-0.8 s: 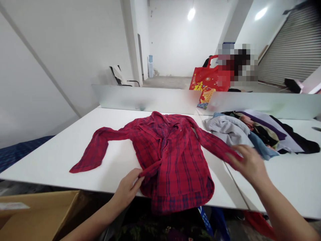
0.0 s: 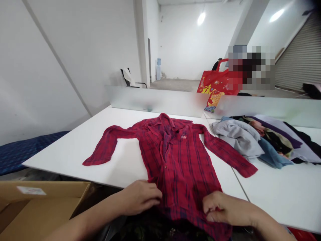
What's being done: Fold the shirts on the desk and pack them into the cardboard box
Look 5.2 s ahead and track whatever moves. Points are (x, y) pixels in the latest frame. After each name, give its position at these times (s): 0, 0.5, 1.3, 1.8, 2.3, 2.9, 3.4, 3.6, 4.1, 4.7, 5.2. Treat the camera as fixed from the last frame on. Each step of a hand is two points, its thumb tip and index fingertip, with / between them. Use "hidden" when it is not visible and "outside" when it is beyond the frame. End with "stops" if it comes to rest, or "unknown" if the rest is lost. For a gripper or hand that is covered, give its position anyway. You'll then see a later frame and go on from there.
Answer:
red plaid shirt: (177, 159) (176, 160) (174, 155) (175, 158) (173, 160) (172, 160) (171, 160) (171, 162) (169, 160) (170, 162) (171, 167)
left hand: (156, 193)/(159, 195) (145, 152)/(143, 154) (137, 184)/(143, 180) (124, 182)/(129, 177) (126, 180)/(132, 178) (130, 202)/(130, 187) (137, 194)/(132, 181) (124, 189)/(124, 182) (117, 209)/(114, 201) (126, 190)/(126, 186) (121, 189)/(118, 185)
right hand: (206, 207)/(210, 212) (199, 140)/(201, 142) (194, 201)/(188, 201) (192, 197)/(187, 196) (217, 193)/(211, 186) (188, 204)/(179, 192) (172, 201)/(163, 198) (175, 205)/(167, 204) (217, 200)/(219, 195) (221, 217)/(219, 207) (235, 222)/(234, 221)

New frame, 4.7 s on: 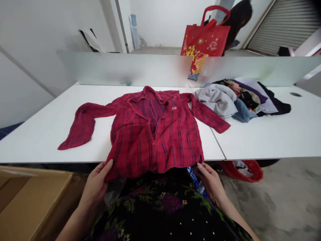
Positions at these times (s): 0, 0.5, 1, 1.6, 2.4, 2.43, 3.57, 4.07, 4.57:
red plaid shirt: (155, 131) (156, 134) (156, 132) (156, 131) (156, 133) (157, 134) (156, 128) (156, 120) (156, 121)
left hand: (115, 161)/(115, 158) (108, 161)/(106, 159) (120, 175)/(119, 162) (119, 175)/(118, 166) (117, 187)/(117, 176) (117, 188)/(115, 177) (143, 101)/(140, 99) (140, 83)/(142, 85) unknown
right hand: (201, 164)/(200, 158) (211, 165)/(210, 164) (181, 169)/(178, 161) (182, 171)/(179, 169) (181, 176)/(178, 175) (181, 175)/(178, 174) (159, 101)/(162, 101) unknown

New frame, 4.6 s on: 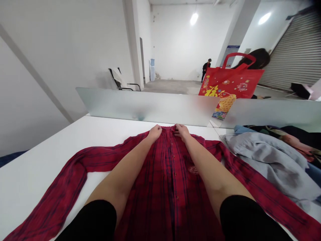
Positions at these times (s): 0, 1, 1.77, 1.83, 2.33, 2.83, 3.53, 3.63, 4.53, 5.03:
red plaid shirt: (170, 181) (170, 188) (169, 189) (169, 190) (169, 193) (166, 192) (172, 200) stops
right hand: (177, 125)/(174, 127) (170, 139)/(174, 139) (172, 141)/(169, 142) (172, 143)/(169, 142) (163, 179)/(158, 166) (162, 183)/(157, 168) (177, 183)/(177, 163) (183, 194)/(183, 171) (213, 224)/(208, 192) (220, 206)/(214, 205)

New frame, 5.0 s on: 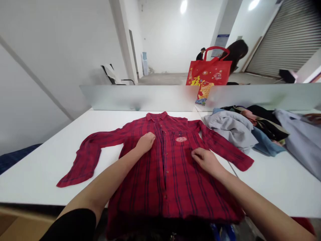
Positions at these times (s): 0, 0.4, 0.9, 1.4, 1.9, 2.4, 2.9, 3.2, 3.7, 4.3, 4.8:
red plaid shirt: (163, 159) (163, 157) (161, 158) (160, 160) (159, 161) (160, 153) (157, 151) (157, 150) (158, 150) (158, 149) (159, 152)
left hand: (154, 138)/(156, 139) (158, 136)/(159, 132) (150, 170)/(147, 168) (135, 215)/(137, 215) (154, 152)/(156, 156) (171, 150)/(168, 150) (165, 152)/(172, 148) (165, 151)/(171, 151) (165, 153)/(170, 153) (166, 153)/(170, 154) (167, 155)/(171, 153)
right hand: (192, 155)/(190, 156) (167, 147)/(166, 146) (167, 154)/(162, 150) (168, 168)/(163, 171) (170, 154)/(163, 156) (162, 127)/(162, 128) (154, 123)/(154, 122) (154, 123)/(155, 123) (152, 125)/(154, 123) (151, 128)/(151, 129) (159, 131)/(160, 127)

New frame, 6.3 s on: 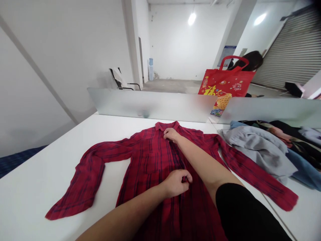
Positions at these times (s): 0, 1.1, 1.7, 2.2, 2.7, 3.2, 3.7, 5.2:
red plaid shirt: (171, 171) (170, 170) (171, 170) (170, 170) (173, 177) (173, 177) (176, 183) (176, 180)
left hand: (186, 186)/(192, 184) (185, 183)/(191, 177) (186, 179)/(193, 177) (177, 191)/(182, 187) outside/(188, 216) (127, 211)/(117, 211) (128, 219)/(129, 217) (150, 169)/(150, 160)
right hand: (164, 138)/(163, 135) (172, 136)/(174, 134) (173, 130)/(172, 131) (171, 132)/(168, 128) (168, 146)/(168, 138) (259, 239)/(259, 235) outside (235, 182)/(225, 174)

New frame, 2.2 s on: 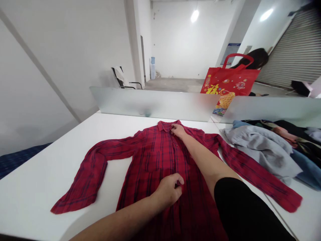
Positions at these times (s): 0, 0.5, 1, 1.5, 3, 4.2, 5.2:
red plaid shirt: (172, 169) (175, 176) (175, 176) (177, 182) (178, 179) (174, 171) (179, 173)
left hand: (178, 189)/(184, 186) outside/(189, 215) (129, 208)/(120, 208) (130, 216)/(130, 213) (152, 168)/(151, 159) (145, 129)/(144, 131) (160, 138)/(159, 139)
right hand: (172, 131)/(170, 127) (170, 145)/(170, 138) (261, 240)/(262, 237) outside (237, 183)/(227, 174) (204, 134)/(204, 134) (199, 142)/(198, 143)

